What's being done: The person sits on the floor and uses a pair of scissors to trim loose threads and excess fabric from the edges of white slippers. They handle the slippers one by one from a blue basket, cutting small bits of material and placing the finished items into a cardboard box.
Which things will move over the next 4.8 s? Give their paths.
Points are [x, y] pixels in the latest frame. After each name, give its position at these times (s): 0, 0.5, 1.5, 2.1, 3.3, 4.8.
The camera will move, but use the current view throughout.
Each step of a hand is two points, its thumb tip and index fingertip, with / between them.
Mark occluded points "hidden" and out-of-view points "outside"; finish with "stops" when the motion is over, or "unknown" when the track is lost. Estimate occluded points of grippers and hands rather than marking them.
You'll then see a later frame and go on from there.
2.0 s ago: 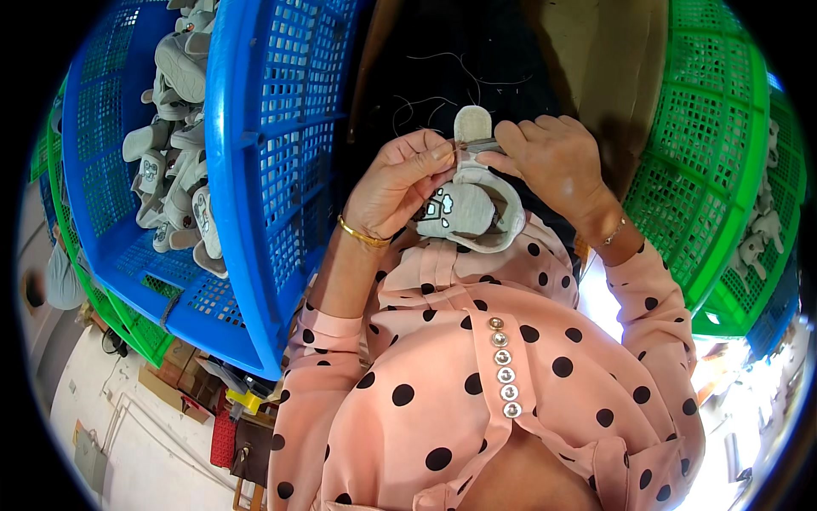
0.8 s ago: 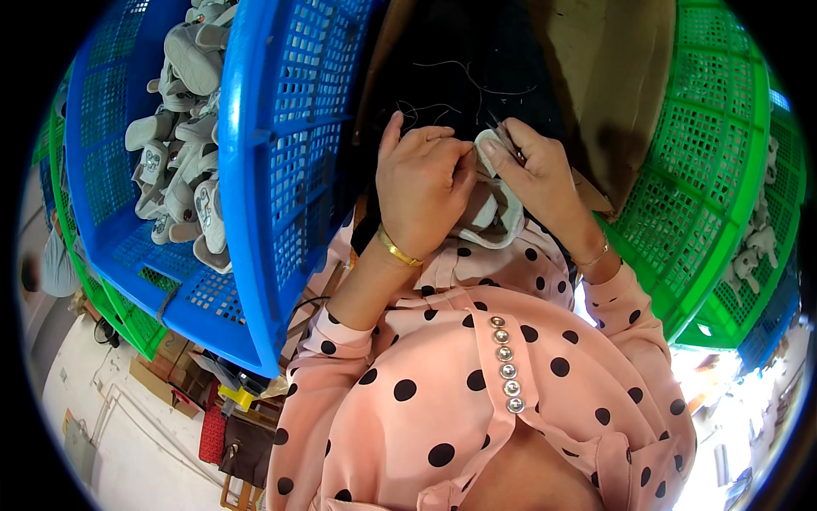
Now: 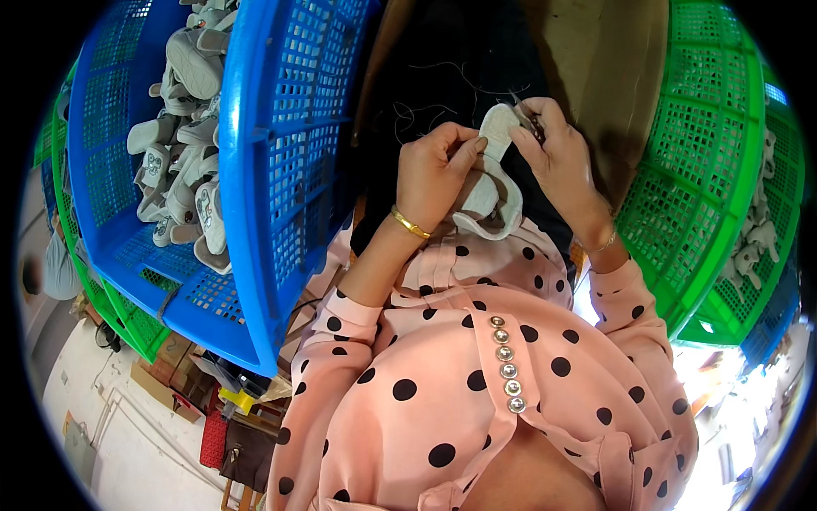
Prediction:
white slipper with tractor design: [483, 197] [484, 192] [477, 204] [471, 232] [480, 228] [481, 218]
metal thread snips: [527, 120] [503, 134] [516, 115] [510, 167] [514, 145] [541, 130]
left hand: [483, 146]/[480, 140] [465, 136]/[466, 131] [473, 153]/[472, 148] [451, 154]/[462, 165] [466, 160]/[474, 169] [481, 178]/[480, 179]
right hand: [504, 128]/[522, 126] [505, 147]/[540, 141] [497, 125]/[493, 141] [502, 182]/[544, 173] [495, 152]/[499, 157] [513, 142]/[526, 129]

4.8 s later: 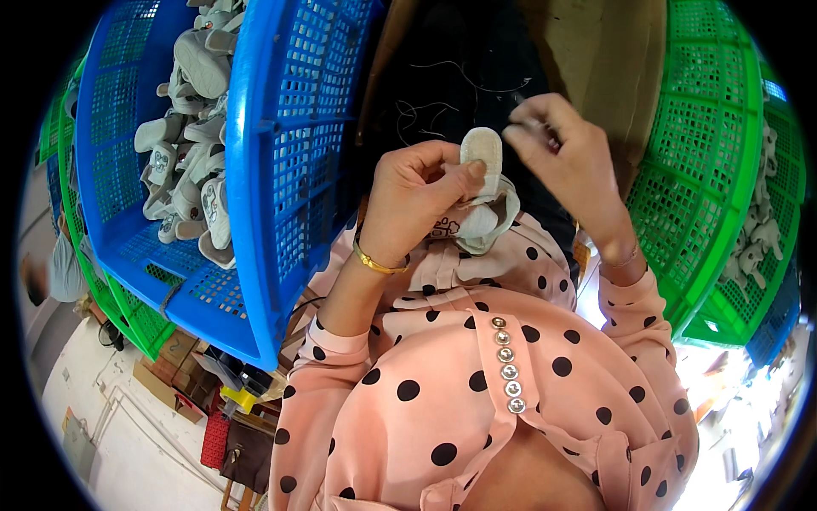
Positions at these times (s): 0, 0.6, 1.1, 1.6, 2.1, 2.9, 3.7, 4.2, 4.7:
white slipper with tractor design: [481, 211] [471, 222] [476, 225] [479, 236] [475, 238] [475, 240] [478, 240] [483, 234] [478, 233]
metal thread snips: [540, 124] [515, 162] [509, 162] [515, 167] [502, 201] [496, 198] [516, 180] [511, 170] [515, 173]
left hand: [481, 171]/[480, 173] [449, 135]/[459, 147] [454, 178]/[453, 184] [474, 186]/[463, 203] [463, 182]/[465, 192] [464, 182]/[465, 193] [471, 183]/[472, 195] [470, 197]/[463, 179] [399, 148]/[387, 146]
right hand: [513, 136]/[525, 123] [485, 182]/[493, 174] [484, 179]/[484, 177] [484, 184]/[486, 180] [495, 216]/[535, 201] [491, 210]/[532, 201] [502, 206]/[528, 186] [484, 185]/[486, 187] [485, 183]/[485, 188]

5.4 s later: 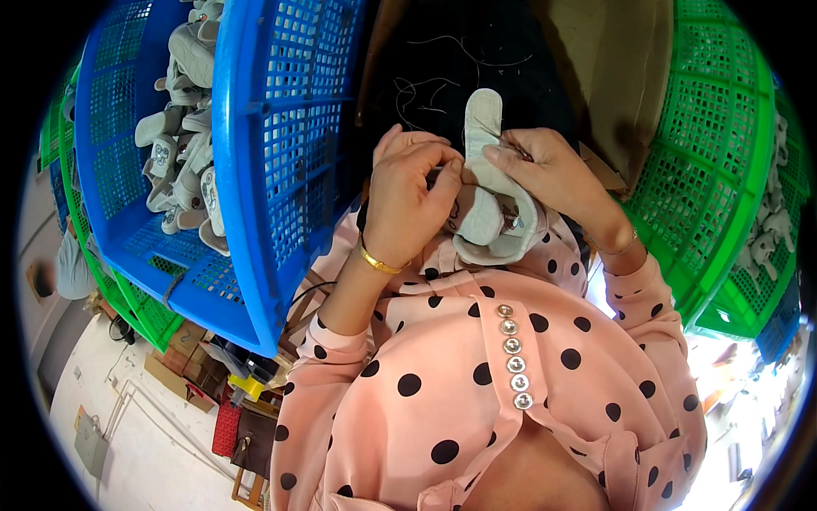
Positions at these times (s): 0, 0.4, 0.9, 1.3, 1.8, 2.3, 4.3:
white slipper with tractor design: [485, 211] [482, 215] [474, 222] [474, 221] [472, 217] stops
metal thread snips: [513, 148] [512, 145] [510, 168] [523, 155] [539, 136] [510, 170] [504, 167]
left hand: [457, 164]/[456, 161] [471, 171]/[471, 173] [482, 168]/[479, 171] [475, 170]/[475, 172] [469, 166]/[476, 168] [457, 158]/[464, 164] [454, 155]/[460, 163]
right hand: [486, 154]/[496, 165] [485, 155]/[487, 164] [498, 181]/[508, 167] [498, 166]/[508, 163] [517, 149]/[534, 131] [500, 184]/[536, 173] [503, 182]/[542, 180]

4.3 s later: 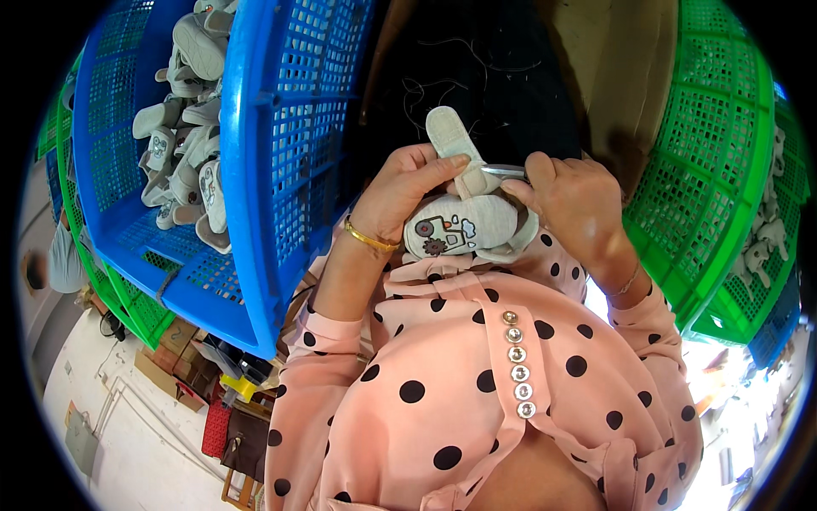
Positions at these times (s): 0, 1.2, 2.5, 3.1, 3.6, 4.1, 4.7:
white slipper with tractor design: [474, 220] [477, 225] [503, 197] [503, 199] [518, 145] [550, 111] [502, 86]
metal thread snips: [511, 171] [495, 169] [543, 125] [515, 144] [593, 126] [642, 76] [592, 103]
left hand: [463, 158]/[468, 165] [469, 164]/[479, 168] [498, 145]/[498, 149] [490, 145]/[494, 143] [503, 143]/[496, 133] [556, 165]/[548, 102] [513, 111]/[499, 106]
right hand: [509, 186]/[548, 185] [505, 160]/[514, 145] [520, 143]/[521, 121] [514, 163]/[525, 139] [539, 122]/[544, 82] [610, 105]/[587, 86] [578, 98]/[565, 110]

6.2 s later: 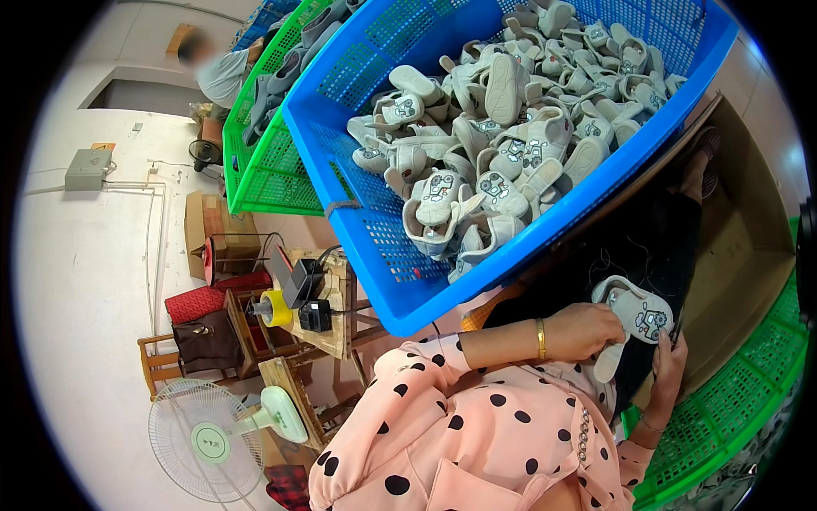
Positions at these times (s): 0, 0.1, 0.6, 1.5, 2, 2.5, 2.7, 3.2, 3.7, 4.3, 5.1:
white slipper with tractor design: [633, 314] [633, 315] [633, 314] [628, 312] [619, 314] [608, 323] [605, 327] [601, 321] [611, 312] [610, 328] [577, 353]
metal thread snips: [677, 330] [676, 330] [678, 329] [675, 331] [658, 338] [647, 352] [645, 357] [642, 347] [655, 337] [649, 342] [616, 347]
left hand: [603, 342]/[616, 343] [602, 342]/[616, 343] [603, 341]/[615, 343] [589, 319]/[604, 318] [594, 332]/[603, 311] [609, 349]/[620, 341] [608, 357]/[619, 346] [611, 340]/[620, 342] [585, 336]/[594, 329] [586, 317]/[598, 308] [586, 337]/[588, 338]
right hand: [663, 332]/[660, 326] [663, 331]/[659, 327] [669, 330]/[661, 327] [662, 327]/[659, 332] [644, 336]/[652, 329] [633, 351]/[643, 331] [630, 354]/[639, 335] [628, 346]/[635, 326] [640, 336]/[643, 317] [640, 336]/[648, 314] [604, 344]/[609, 345]

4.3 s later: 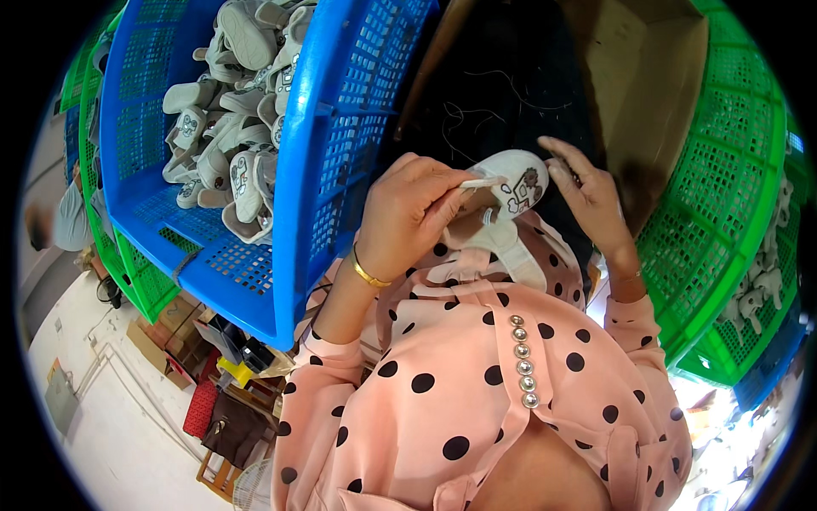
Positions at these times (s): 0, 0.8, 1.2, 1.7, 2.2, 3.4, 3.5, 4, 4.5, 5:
white slipper with tractor design: [500, 192] [481, 241] [477, 236] [477, 240] stops
metal thread snips: [571, 174] [528, 206] [514, 209] [504, 206] [501, 203] [523, 185] [497, 195] [525, 205] [514, 204] [511, 203]
left hand: [461, 198]/[468, 179] [479, 218]/[486, 216] [467, 210]/[478, 208] [467, 209]/[474, 208] [466, 210]/[475, 209] [468, 213]/[475, 214] [473, 211]/[478, 213] [474, 198]/[482, 206] [469, 197]/[478, 207] [466, 199]/[475, 208]
right hand: [554, 173]/[550, 143] [507, 214]/[519, 207] [505, 227]/[540, 213] [500, 219]/[537, 211] [501, 217]/[536, 208] [507, 194]/[509, 179] [499, 199]/[500, 184] [512, 218]/[543, 207] [505, 222]/[538, 211] [498, 219]/[533, 211]

